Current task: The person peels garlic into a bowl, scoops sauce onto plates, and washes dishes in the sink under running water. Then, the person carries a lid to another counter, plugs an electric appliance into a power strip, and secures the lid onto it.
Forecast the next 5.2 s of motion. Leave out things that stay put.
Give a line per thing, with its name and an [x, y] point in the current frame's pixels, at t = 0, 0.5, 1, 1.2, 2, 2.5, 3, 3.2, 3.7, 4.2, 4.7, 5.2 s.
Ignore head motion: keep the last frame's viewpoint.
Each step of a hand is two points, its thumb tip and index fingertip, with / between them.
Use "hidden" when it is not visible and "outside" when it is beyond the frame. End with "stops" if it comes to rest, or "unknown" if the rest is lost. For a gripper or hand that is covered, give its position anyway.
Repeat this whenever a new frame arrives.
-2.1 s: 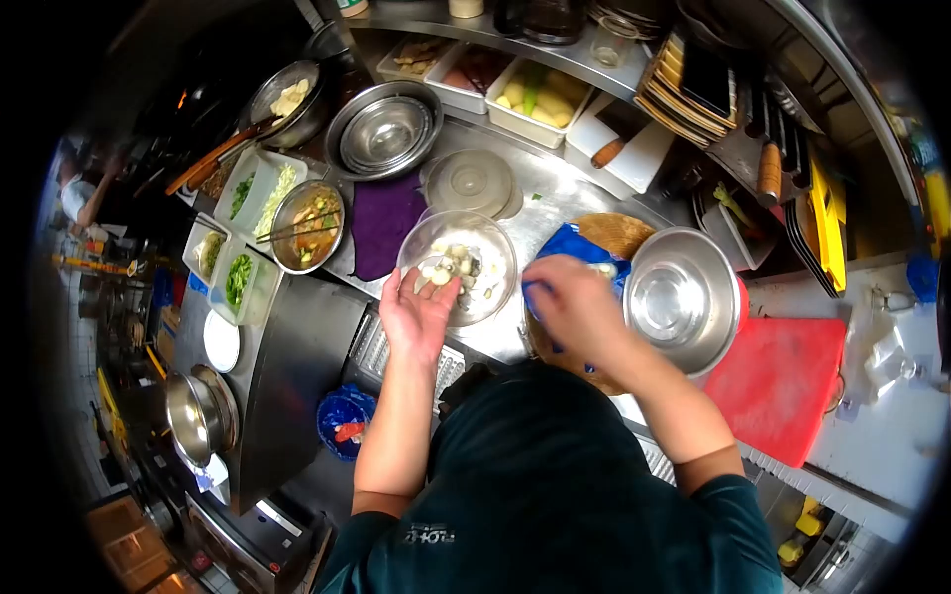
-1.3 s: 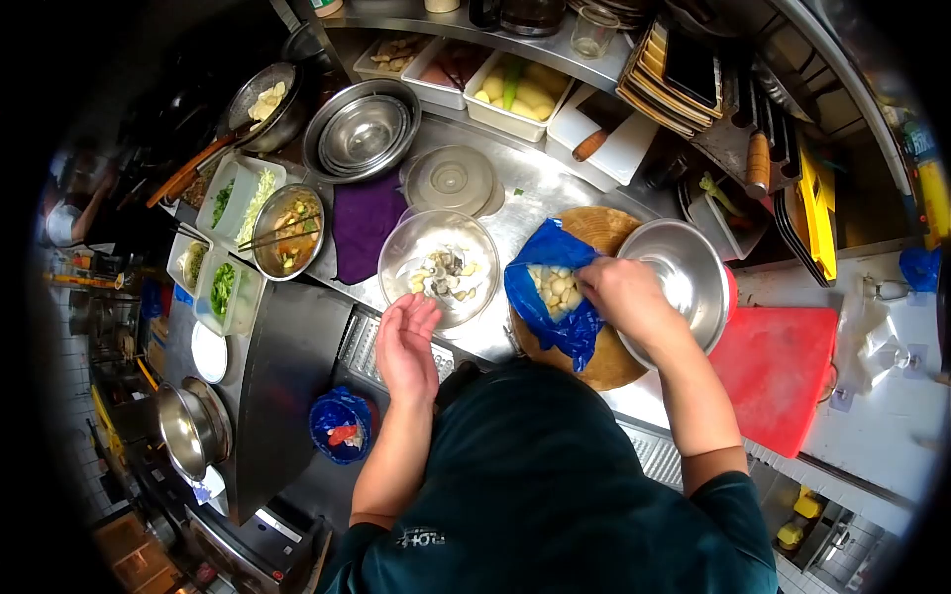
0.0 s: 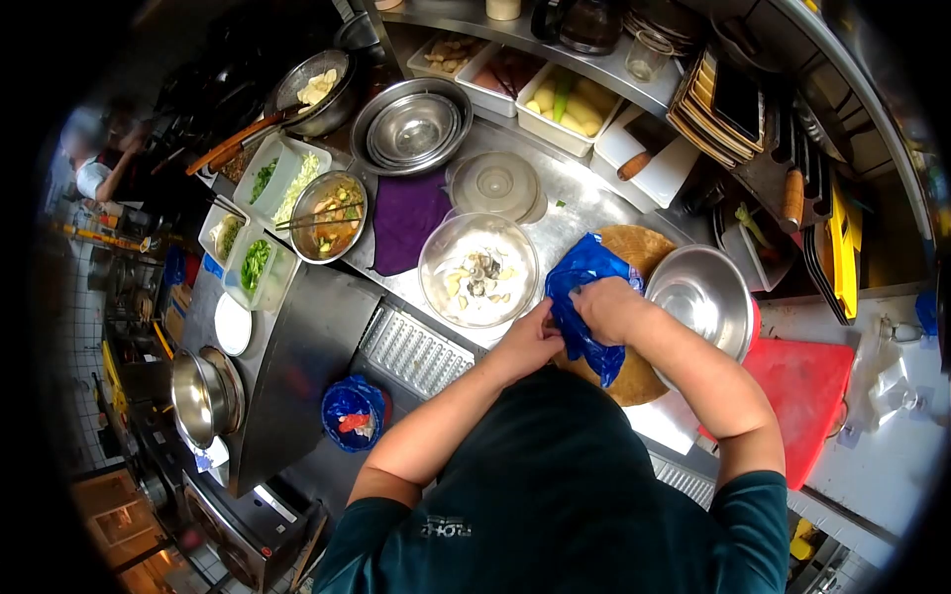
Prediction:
blue plastic bag of garlic: [590, 301] [589, 303] [591, 303] [589, 304] [585, 323] [585, 323] [587, 308] [589, 301] [588, 299] [589, 300] stops
handful of garlic cloves: hidden hidden hidden hidden [530, 247] [473, 259] hidden hidden hidden hidden hidden hidden
left hand: [559, 344]/[565, 305] [560, 345]/[569, 308] [558, 339]/[563, 304] [553, 339]/[559, 304] [492, 342]/[494, 314] [483, 343]/[483, 318] [537, 346]/[560, 314] [548, 324]/[562, 305] [554, 321]/[562, 309] [550, 320]/[556, 309] stops
right hand: [594, 324]/[577, 297] [581, 323]/[580, 312] [582, 316]/[583, 312] [582, 318]/[582, 312] [509, 248]/[508, 240] [494, 235]/[479, 215] [604, 307]/[601, 299] [619, 313]/[612, 308] [593, 315]/[588, 314] [586, 318]/[587, 316] [586, 309]/[586, 309] [603, 299]/[604, 293]

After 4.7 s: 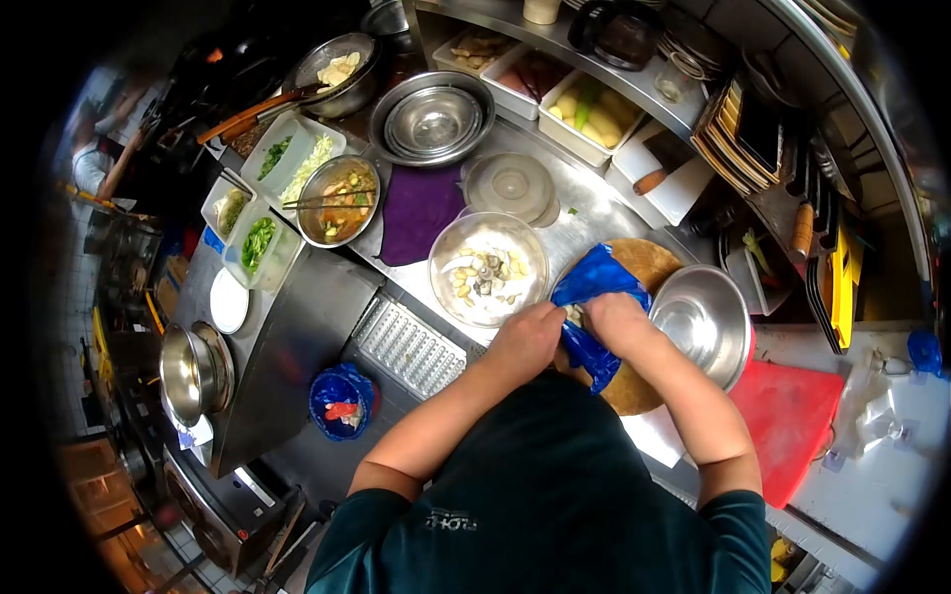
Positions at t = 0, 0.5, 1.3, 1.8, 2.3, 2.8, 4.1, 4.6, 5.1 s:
handful of garlic cloves: hidden [632, 297] [512, 250] [496, 246] [488, 247] [522, 285] hidden hidden hidden
left hand: [556, 326]/[563, 316] [557, 327]/[567, 314] [492, 263]/[488, 233] [469, 252]/[469, 241] [465, 254]/[465, 245] [517, 290]/[519, 276] [359, 354]/[358, 352] [349, 352]/[349, 350] [334, 342]/[328, 328]
right hand: [594, 318]/[593, 318] [616, 310]/[617, 304] [501, 263]/[502, 259] [513, 266]/[492, 230] [519, 254]/[498, 224] [525, 291]/[516, 274] [613, 315]/[612, 305] [618, 307]/[618, 296] [601, 319]/[606, 297]

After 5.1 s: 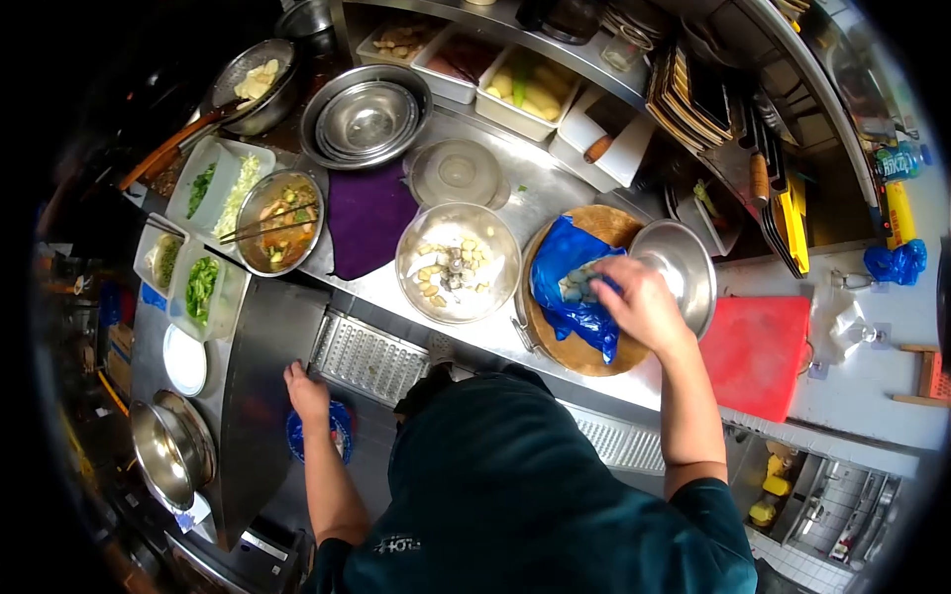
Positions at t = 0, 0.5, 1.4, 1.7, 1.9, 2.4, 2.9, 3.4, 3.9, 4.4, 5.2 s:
blue plastic bag of garlic: [574, 287] [581, 287] [603, 282] [603, 282] [603, 282] [603, 282] [603, 282] [596, 285] [618, 288] [613, 294] outside
single garlic clove: hidden hidden [643, 314] [634, 324] [638, 342] [630, 316] hidden hidden hidden hidden hidden
left hand: [308, 376]/[298, 362] [532, 319]/[540, 308] [640, 320]/[641, 303] [631, 331]/[639, 317] [640, 346]/[648, 334] [632, 323]/[632, 309] [599, 315]/[602, 303] [584, 290]/[586, 284] [628, 337]/[605, 295] [605, 310]/[614, 300] outside
right hand: [599, 289]/[598, 267] [616, 339]/[616, 316] [658, 328]/[650, 322] [643, 333]/[640, 325] [637, 345]/[639, 344] [650, 354]/[646, 361] [663, 352]/[656, 363] [655, 362]/[646, 362] [650, 369]/[646, 364] [655, 380]/[650, 376] [504, 470]/[498, 471]

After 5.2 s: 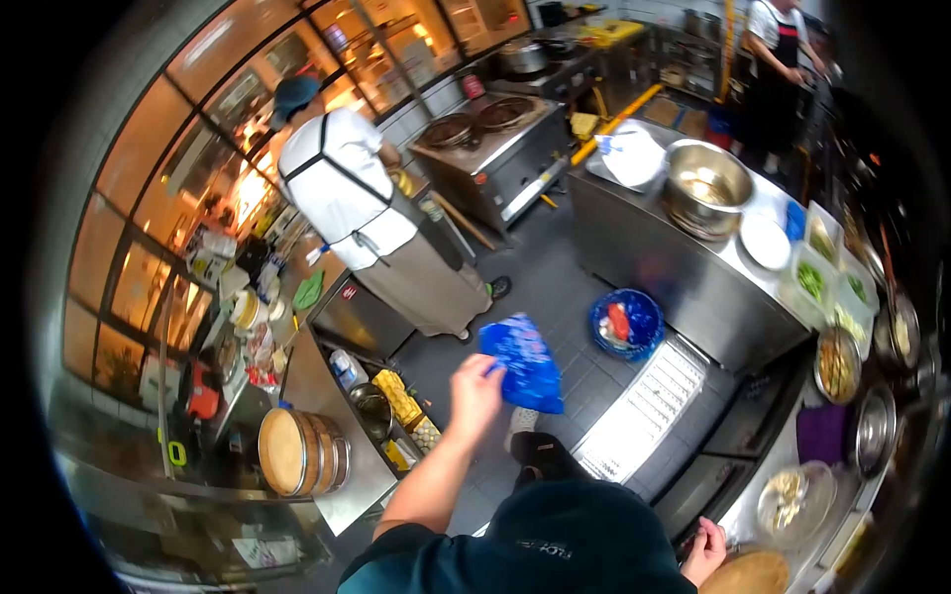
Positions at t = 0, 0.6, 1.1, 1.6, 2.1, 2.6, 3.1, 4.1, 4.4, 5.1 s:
blue plastic bag of garlic: [522, 364] [310, 274] [316, 262] stops
steel bowl stack with minced garlic: [706, 186] [706, 186] [706, 186] [706, 186] [706, 186] [706, 186] [706, 186] [715, 200] [743, 205] [761, 224]
left hand: [502, 368]/[498, 361] [298, 272]/[295, 273] [299, 264]/[299, 265] [319, 262]/[312, 259] [480, 316]/[475, 303] [606, 260]/[598, 257] [666, 210]/[654, 208] [682, 207]/[679, 210] [713, 209]/[712, 210] [632, 255]/[629, 250]
right hand: [702, 528]/[700, 522] [545, 370]/[547, 364] [551, 379]/[555, 378] [522, 376]/[531, 378] [565, 429]/[570, 428] [662, 481]/[665, 480] [705, 458]/[705, 457] [775, 225]/[771, 228] [810, 223]/[810, 220] [696, 246]/[697, 235]

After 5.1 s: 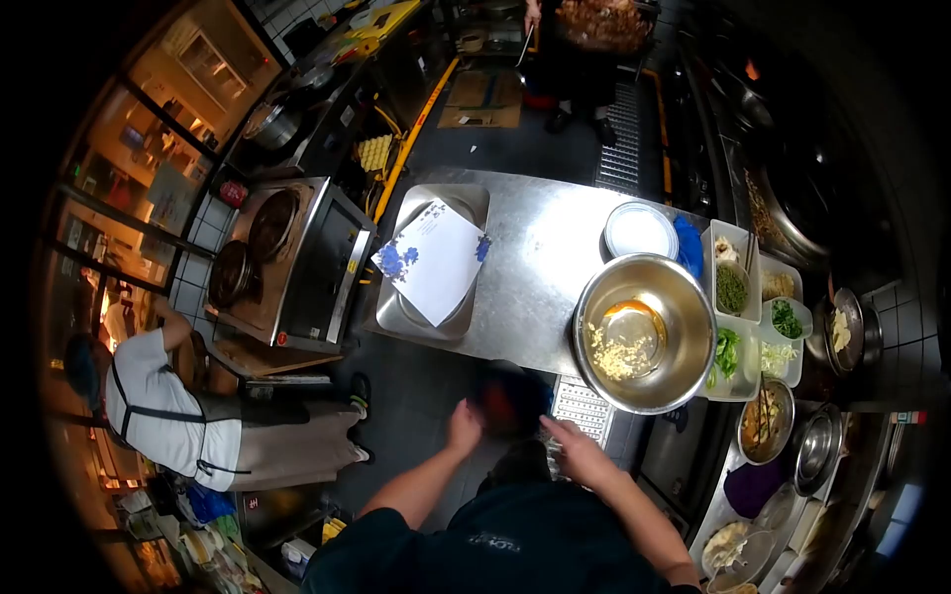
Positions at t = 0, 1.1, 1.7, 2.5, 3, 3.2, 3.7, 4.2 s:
left hand: [479, 409]/[474, 396] [557, 424]/[562, 404] [678, 562]/[698, 547] [759, 583]/[778, 574] outside outside outside outside
right hand: [554, 451]/[551, 429] outside outside outside outside outside outside outside

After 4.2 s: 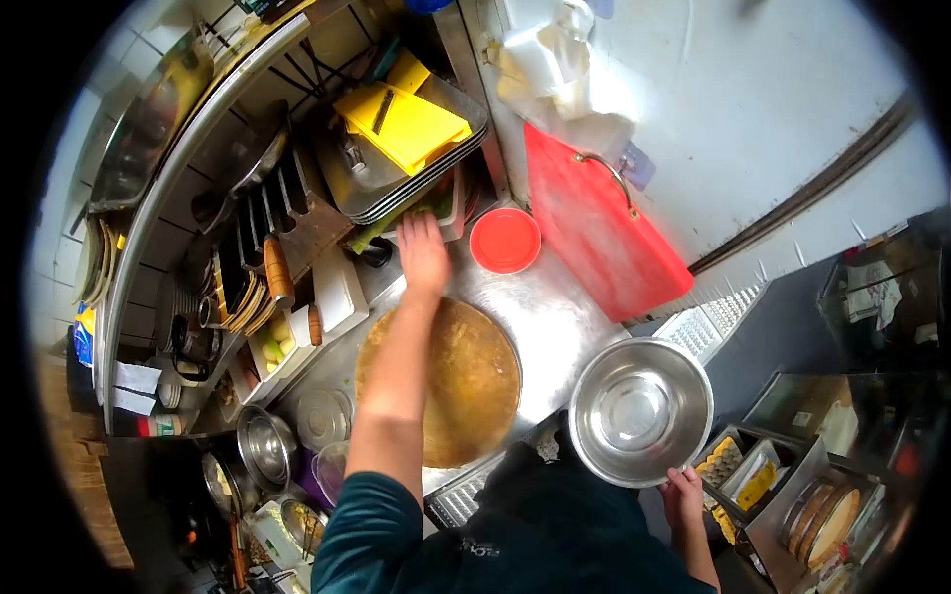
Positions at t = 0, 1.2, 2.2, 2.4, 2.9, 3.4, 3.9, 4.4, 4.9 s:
empty stainless steel bowl: [640, 411] [682, 466] [659, 461] [685, 478] [770, 446] [860, 384] [886, 313] [893, 266] [880, 153]
round red-lidded container: [505, 241] [505, 241] [445, 297] [462, 354] [623, 422] [786, 370] [847, 249] [864, 198] [854, 147]
plastic tray of vegetables: [428, 212] [569, 325] [569, 325] [569, 325] [569, 325] [569, 325] hidden hidden hidden
left hand: [436, 241]/[428, 212] [543, 269]/[529, 260] [420, 319]/[426, 310] [432, 375]/[434, 369] [589, 435]/[587, 433] [773, 375]/[771, 375] [842, 241]/[840, 241] [861, 191]/[858, 193] [852, 145]/[851, 147]
right hand: [671, 470]/[670, 455] [683, 527]/[688, 511] [675, 504]/[676, 486] [676, 513]/[679, 500] [740, 488]/[740, 477] [823, 430]/[820, 426] [861, 358]/[859, 357] [879, 302]/[879, 303] [874, 183]/[873, 184]

